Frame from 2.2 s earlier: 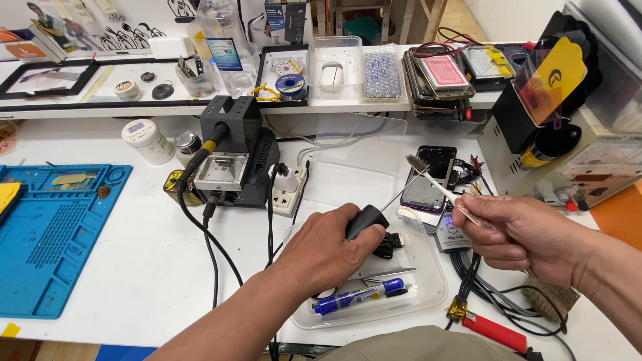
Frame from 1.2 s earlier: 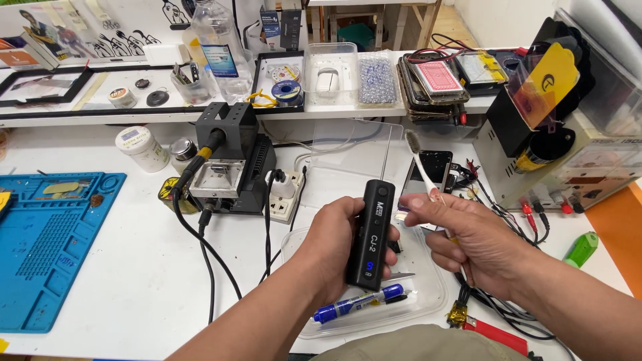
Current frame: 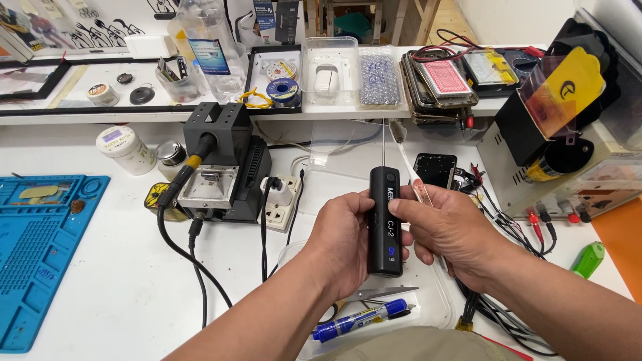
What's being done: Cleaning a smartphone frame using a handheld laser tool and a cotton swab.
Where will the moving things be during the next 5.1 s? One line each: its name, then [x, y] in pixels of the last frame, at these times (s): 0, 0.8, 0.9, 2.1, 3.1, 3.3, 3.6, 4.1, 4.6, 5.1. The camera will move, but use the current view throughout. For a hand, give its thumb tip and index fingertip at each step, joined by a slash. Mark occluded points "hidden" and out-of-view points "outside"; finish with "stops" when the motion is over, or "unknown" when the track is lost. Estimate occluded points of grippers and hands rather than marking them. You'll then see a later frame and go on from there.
white toothbrush: [420, 188] [418, 187] [417, 187] [418, 186] [430, 170] [429, 167] [417, 163] [428, 168] [431, 176] [437, 170]
left hand: [368, 199]/[404, 200] [367, 199]/[401, 199] [367, 199]/[401, 199] [367, 198]/[401, 199] [371, 188]/[408, 183] [371, 193]/[412, 184] [371, 200]/[409, 201] [365, 199]/[405, 190] [383, 252]/[396, 205] [389, 226]/[403, 200]
right hand: [393, 204]/[390, 206] [391, 203]/[385, 204] [391, 204]/[384, 204] [391, 203]/[385, 203] [422, 170]/[398, 186] [423, 157]/[401, 180] [401, 175]/[398, 189] [404, 183]/[392, 189] [408, 196]/[389, 191] [410, 187]/[392, 181]

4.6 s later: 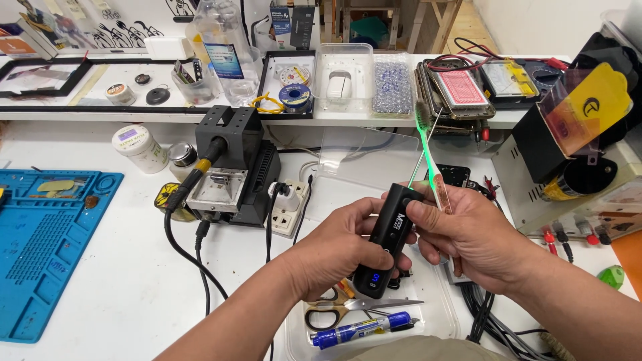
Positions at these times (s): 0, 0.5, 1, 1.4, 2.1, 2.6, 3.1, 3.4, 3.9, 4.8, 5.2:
black handheld tool with metal rod: [387, 241] [388, 233] [388, 235] [387, 240] [387, 242] [387, 242] [388, 243] [391, 242] [392, 241] [388, 227] [401, 252]
white toothbrush: [439, 186] [446, 180] [446, 184] [446, 188] [446, 190] [446, 189] [441, 190] [442, 188] [444, 186] [446, 183] [447, 200]
left hand: [386, 261]/[402, 213] [393, 234]/[409, 209] [391, 240]/[399, 226] [392, 248]/[395, 233] [390, 249]/[391, 228] [389, 249]/[390, 228] [404, 253]/[392, 229] [408, 251]/[393, 226] [407, 249]/[396, 227] [386, 178]/[423, 219] [397, 207]/[432, 251]
right hand: [415, 205]/[396, 198] [417, 196]/[400, 188] [407, 204]/[397, 192] [411, 215]/[397, 198] [410, 217]/[391, 199] [410, 215]/[392, 198] [405, 211]/[394, 200] [407, 209]/[391, 198] [410, 207]/[392, 197] [425, 180]/[425, 215] [419, 195]/[431, 228]

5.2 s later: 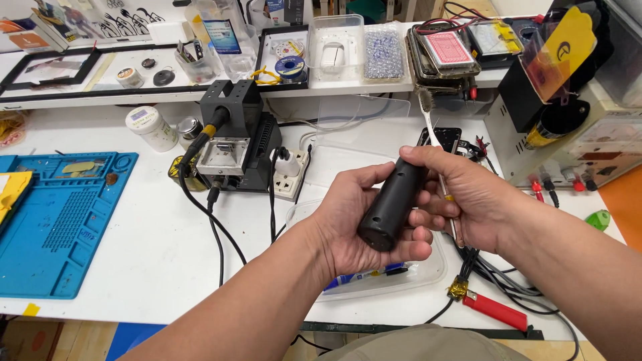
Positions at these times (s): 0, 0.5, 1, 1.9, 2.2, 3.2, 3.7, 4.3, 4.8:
black handheld tool with metal rod: [394, 202] [411, 219] [377, 151] [351, 164] [341, 156] stops
white toothbrush: [436, 152] [435, 163] [472, 166] [519, 217] [505, 223] [502, 200] [524, 232] [520, 219] [512, 152]
purple-edged smartphone frame: [443, 143] [443, 143] [443, 143] [443, 143] [443, 143] [470, 149] [461, 146] [480, 139] [449, 125]
left hand: [390, 163]/[423, 198] [406, 181]/[445, 203] [382, 173]/[365, 148] [345, 176]/[346, 154] [388, 168]/[389, 145] [418, 203]/[411, 185] [432, 182]/[413, 178] [471, 161]/[441, 176] [442, 147]/[418, 166]
right hand: [410, 149]/[423, 181] [412, 168]/[415, 189] [443, 174]/[437, 191] [500, 227]/[498, 245] [517, 229]/[507, 241] [522, 207]/[522, 208] [536, 239]/[541, 247] [531, 226]/[526, 237] [519, 161]/[512, 167]

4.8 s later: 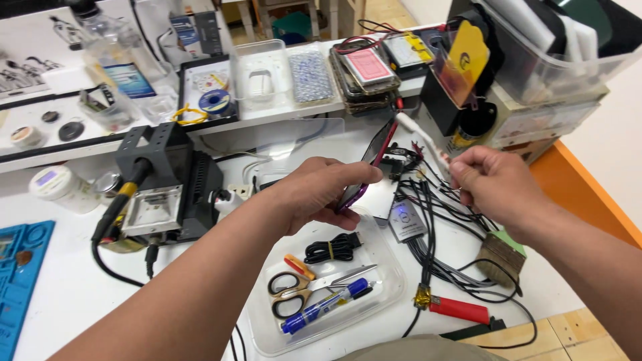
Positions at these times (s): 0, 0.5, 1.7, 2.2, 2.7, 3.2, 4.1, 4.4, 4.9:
white toothbrush: [443, 160] [400, 165] [368, 165] [374, 178] [395, 152] [378, 174] [352, 201] [356, 190] [388, 152]
purple-edged smartphone frame: [369, 163] [338, 186] [319, 172] [313, 169] [313, 169] [311, 169] [312, 174] [315, 178] [322, 186]
left hand: [376, 172]/[360, 190] [328, 196]/[327, 214] [266, 168]/[333, 174] [258, 168]/[324, 167] [258, 168]/[325, 165] [256, 169]/[323, 166] [268, 182]/[324, 185] [271, 187]/[327, 189] [276, 190]/[335, 198]
right hand: [451, 168]/[446, 174] [410, 171]/[412, 180] [380, 172]/[387, 173] [394, 185]/[396, 188] [409, 159]/[401, 160] [395, 179]/[388, 178] [361, 204]/[361, 203] [368, 196]/[374, 197] [396, 155]/[400, 159]

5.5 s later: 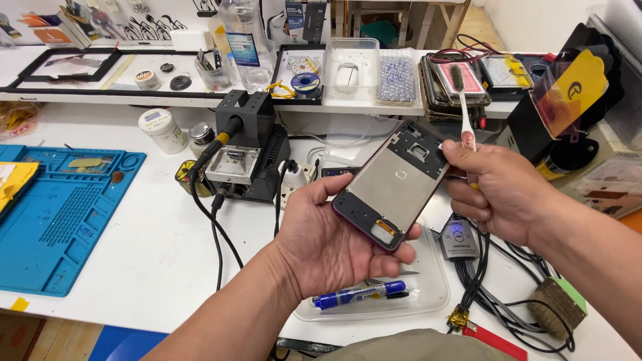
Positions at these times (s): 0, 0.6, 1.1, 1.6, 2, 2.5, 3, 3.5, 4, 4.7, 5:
white toothbrush: [467, 135] [414, 149] [455, 146] [429, 141] [423, 144] [446, 154] [428, 157] [430, 134] [410, 124] [392, 135] [390, 145]
purple-edged smartphone frame: [392, 186] [382, 196] [381, 197] [374, 194] [372, 191] [364, 146] [362, 150] [368, 170] [344, 169] [327, 169] [338, 173]
left hand: [351, 172]/[420, 193] [324, 121]/[391, 118] [340, 114]/[407, 128] [339, 107]/[398, 126] [335, 102]/[394, 127] [369, 167]/[380, 123] [365, 168]/[376, 136] [361, 125]/[364, 125] [337, 120]/[346, 126] [307, 106]/[372, 131] [316, 115]/[367, 130]
right hand: [450, 142]/[448, 159] [427, 153]/[428, 168] [463, 154]/[465, 163] [439, 148]/[437, 154] [432, 152]/[433, 158] [452, 160]/[450, 171] [437, 163]/[437, 173] [440, 140]/[439, 151] [422, 130]/[422, 140] [401, 143]/[404, 152] [397, 150]/[408, 160]

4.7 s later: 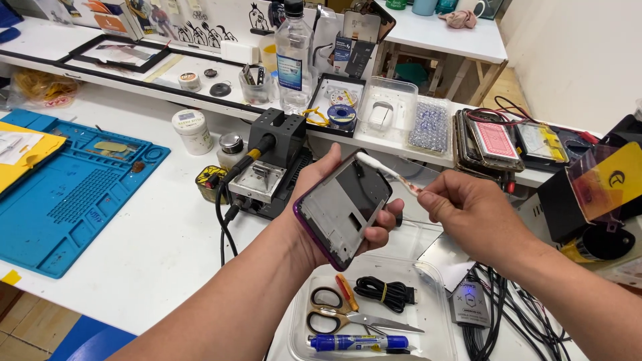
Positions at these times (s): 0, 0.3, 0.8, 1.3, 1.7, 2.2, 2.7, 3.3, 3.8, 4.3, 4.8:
white toothbrush: [413, 188] [409, 197] [401, 234] [430, 202] [425, 217] [450, 203] [447, 217] [454, 218] [471, 212] [480, 199] [442, 218]
purple-edged smartphone frame: [343, 210] [353, 215] [362, 204] [359, 201] [357, 192] [377, 211] [379, 205] [376, 199] [372, 210] [361, 197] [367, 208]
left hand: [336, 144]/[396, 182] [342, 154]/[390, 178] [342, 149]/[392, 165] [338, 150]/[390, 157] [331, 144]/[385, 151] [359, 155]/[412, 170] [351, 150]/[403, 162] [343, 140]/[399, 152] [373, 152]/[425, 181] [383, 146]/[431, 174] [390, 158]/[427, 187]
right hand: [422, 197]/[423, 207] [417, 204]/[425, 216] [413, 241]/[414, 248] [437, 209]/[444, 222] [435, 222]/[439, 232] [456, 210]/[464, 223] [453, 228]/[460, 242] [461, 229]/[468, 241] [480, 216]/[482, 226] [486, 198]/[480, 202] [448, 217]/[438, 219]

